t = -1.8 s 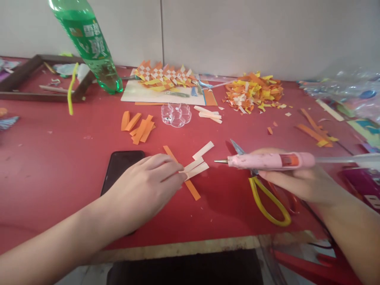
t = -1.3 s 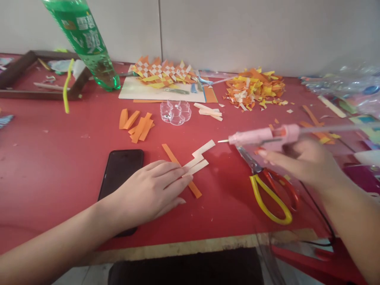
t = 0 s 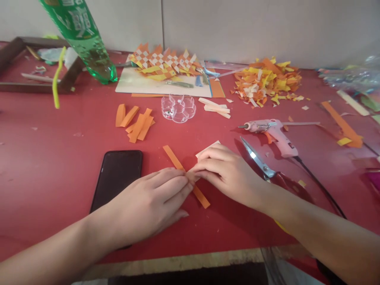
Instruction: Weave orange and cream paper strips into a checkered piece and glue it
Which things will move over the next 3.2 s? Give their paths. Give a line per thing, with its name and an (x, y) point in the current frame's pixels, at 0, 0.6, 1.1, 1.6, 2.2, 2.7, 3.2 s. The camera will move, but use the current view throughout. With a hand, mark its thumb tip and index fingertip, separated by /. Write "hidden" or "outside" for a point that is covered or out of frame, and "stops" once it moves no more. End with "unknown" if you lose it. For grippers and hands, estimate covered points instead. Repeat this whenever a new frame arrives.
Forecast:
left hand: (184, 208)/(196, 186) (184, 207)/(194, 184) (184, 204)/(193, 183) (186, 205)/(194, 183) (186, 205)/(194, 185) (189, 209)/(190, 196) (183, 203)/(194, 193)
right hand: (198, 170)/(192, 175) (198, 169)/(193, 175) (198, 170)/(195, 176) (198, 169)/(196, 176) (207, 172)/(207, 178) (211, 173)/(207, 178) (207, 174)/(201, 180)

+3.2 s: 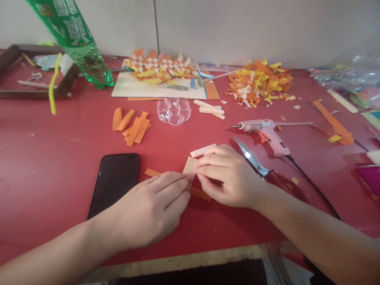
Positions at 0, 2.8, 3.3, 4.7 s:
pink hot glue gun: (266, 131) (239, 189) stops
right hand: (202, 174)/(197, 181) (241, 189)/(242, 193) (245, 188)/(246, 193) (246, 189)/(251, 193)

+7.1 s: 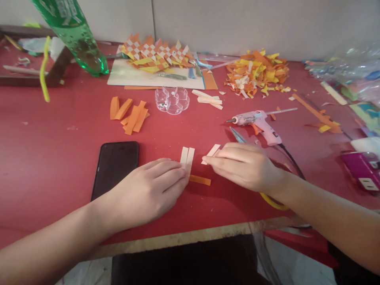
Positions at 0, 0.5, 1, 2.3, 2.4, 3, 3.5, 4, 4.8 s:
orange strip with cream strips glued across it: (188, 166) (185, 159) (185, 159) (186, 168) stops
short cream paper strip: (211, 154) (198, 152) (186, 155) (201, 166) (201, 165) (200, 167) (199, 168) (196, 162) (196, 160)
left hand: (180, 187)/(192, 176) (186, 183)/(186, 170) (177, 177)/(171, 163) (181, 190)/(187, 185) (181, 190)/(187, 183) (183, 192)/(187, 184) (182, 190)/(189, 182) (181, 193)/(185, 186) (180, 193)/(190, 181)
right hand: (214, 163)/(206, 166) (207, 177)/(194, 179) (195, 176)/(209, 143) (196, 176)/(201, 157) (197, 175)/(201, 158) (196, 174)/(200, 157) (198, 177)/(197, 151) (201, 172)/(202, 153) (199, 182)/(191, 176)

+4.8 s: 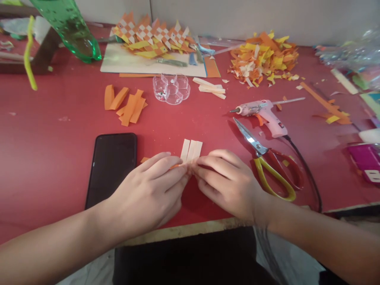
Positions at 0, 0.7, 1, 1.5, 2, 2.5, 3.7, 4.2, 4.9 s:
orange strip with cream strips glued across it: (188, 159) (187, 158) (187, 158) (187, 158) (187, 158) (188, 160) (198, 155) (199, 163) (198, 166)
short cream paper strip: (197, 152) (197, 150) (196, 150) (196, 150) (197, 150) (196, 152) hidden (210, 170) (209, 171)
left hand: (180, 186)/(190, 174) (179, 191)/(193, 173) (179, 192)/(193, 175) (179, 192)/(193, 175) (179, 189)/(192, 173) (177, 189)/(193, 172) (196, 160)/(201, 152) (201, 158)/(195, 155) (201, 160)/(200, 163)
right hand: (200, 175)/(191, 169) (201, 175)/(189, 166) (202, 175)/(189, 165) (204, 174)/(191, 168) (204, 175)/(190, 166) (205, 174)/(198, 168) (220, 156)/(213, 161) (202, 150)/(203, 154) (202, 155)/(202, 157)

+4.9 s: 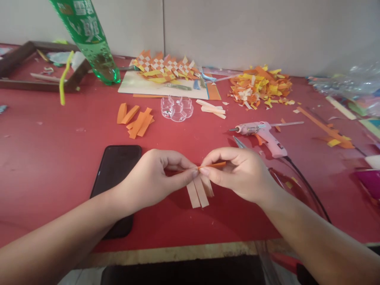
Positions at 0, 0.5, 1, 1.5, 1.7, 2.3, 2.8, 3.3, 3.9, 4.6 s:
orange strip with cream strips glued across it: (198, 180) (198, 177) (194, 169) (194, 169) (194, 169) (193, 166) (192, 166) (193, 169) (190, 163) (190, 168)
short cream paper strip: (208, 187) (208, 184) (209, 164) (208, 161) (208, 162) (205, 159) (204, 159) (206, 159) (203, 154) (204, 159)
left hand: (200, 175)/(199, 178) (201, 171)/(198, 172) (200, 168)/(193, 165) (196, 163)/(193, 164) (195, 163)/(190, 168) (192, 158)/(185, 169) (191, 158)/(184, 167) (197, 161)/(191, 168) (193, 155)/(181, 169) (195, 160)/(184, 172)
right hand: (201, 170)/(202, 172) (201, 167)/(200, 165) (203, 161)/(199, 158) (204, 158)/(201, 153) (204, 159)/(203, 154) (207, 155)/(207, 151) (208, 155)/(208, 153) (209, 155)/(209, 154) (215, 153)/(215, 149) (205, 162)/(206, 153)

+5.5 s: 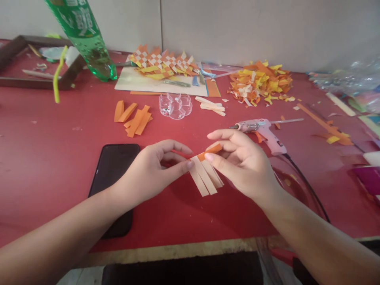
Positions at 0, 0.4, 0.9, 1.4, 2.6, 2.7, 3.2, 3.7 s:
orange paper strip: (139, 121) (139, 121) (139, 117) (130, 111) (177, 149) (181, 150) (167, 141) (207, 142)
left hand: (196, 163)/(190, 156) (185, 147)/(179, 153) (137, 127)/(134, 120) (135, 123)/(126, 111) (180, 151)/(180, 139) (179, 152)/(181, 143) (175, 133)/(181, 109) (188, 149)/(194, 136)
right hand: (207, 155)/(209, 139) (206, 154)/(206, 142) (214, 157)/(209, 153) (214, 161)/(207, 162) (207, 150)/(209, 140) (203, 161)/(204, 143) (194, 160)/(202, 155) (224, 135)/(233, 127)

